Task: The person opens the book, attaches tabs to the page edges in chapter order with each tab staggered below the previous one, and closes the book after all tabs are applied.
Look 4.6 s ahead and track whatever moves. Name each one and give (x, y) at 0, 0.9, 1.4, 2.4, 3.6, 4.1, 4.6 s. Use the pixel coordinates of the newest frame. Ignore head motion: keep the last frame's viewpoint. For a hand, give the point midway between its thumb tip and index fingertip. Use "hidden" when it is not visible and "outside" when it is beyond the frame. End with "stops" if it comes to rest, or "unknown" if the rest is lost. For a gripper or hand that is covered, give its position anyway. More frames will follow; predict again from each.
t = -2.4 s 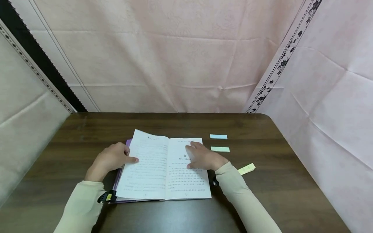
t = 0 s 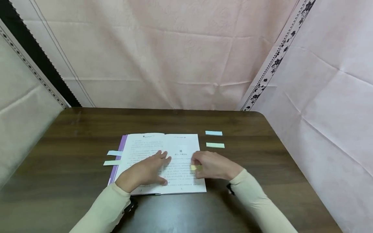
yellow sticky tab pad: (196, 168) (184, 170) (184, 166) (188, 166) (186, 170) stops
single yellow sticky tab: hidden hidden hidden (190, 163) (204, 157) stops
left hand: (168, 171) (170, 163) (170, 162) (177, 167) (175, 170) stops
right hand: (195, 170) (178, 166) (182, 168) (187, 163) (201, 156) stops

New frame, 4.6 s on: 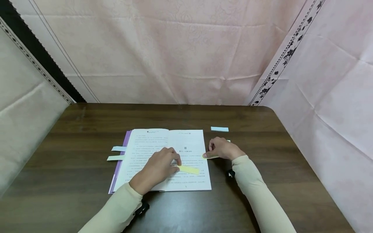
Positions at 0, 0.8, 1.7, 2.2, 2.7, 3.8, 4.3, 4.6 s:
purple paperback book: (165, 160) (165, 160) (165, 160) (165, 160) (165, 160) (166, 160) (186, 158) (187, 161)
yellow sticky tab pad: (189, 170) (183, 171) (223, 153) (228, 153) (237, 159) stops
left hand: (178, 169) (177, 168) (177, 166) (177, 166) (178, 166) (140, 171) (175, 165) (179, 172)
right hand: (207, 155) (184, 170) (222, 151) (224, 148) (197, 142) (196, 143) (201, 129) (205, 139)

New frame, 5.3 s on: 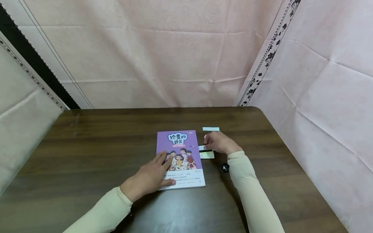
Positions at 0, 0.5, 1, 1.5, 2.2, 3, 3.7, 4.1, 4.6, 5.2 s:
purple paperback book: (180, 159) (180, 159) (180, 159) (180, 158) (179, 158) (159, 156) stops
left hand: (173, 170) (174, 172) (174, 175) (175, 167) (166, 151) (173, 161) (170, 172) (167, 170) (153, 155) (168, 168)
right hand: (203, 147) (206, 155) (206, 156) (201, 146) (196, 148) (161, 138) (201, 127) (203, 135) (201, 150) (200, 152)

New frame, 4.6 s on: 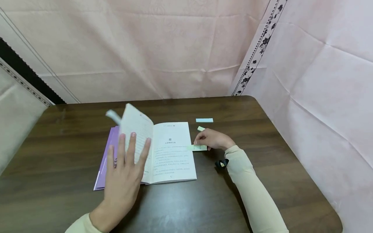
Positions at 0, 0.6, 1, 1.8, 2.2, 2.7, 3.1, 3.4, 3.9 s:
single yellow sticky tab: (199, 146) (199, 146) (199, 146) (189, 146) (190, 152) (192, 160) (191, 161) (190, 162) hidden
left hand: (140, 152) (159, 165) (155, 161) (168, 171) (168, 171) (168, 172) (169, 171) (157, 173) unknown
right hand: (194, 144) (192, 146) (190, 140) (190, 147) (192, 151) (192, 161) (193, 162) (191, 158) unknown

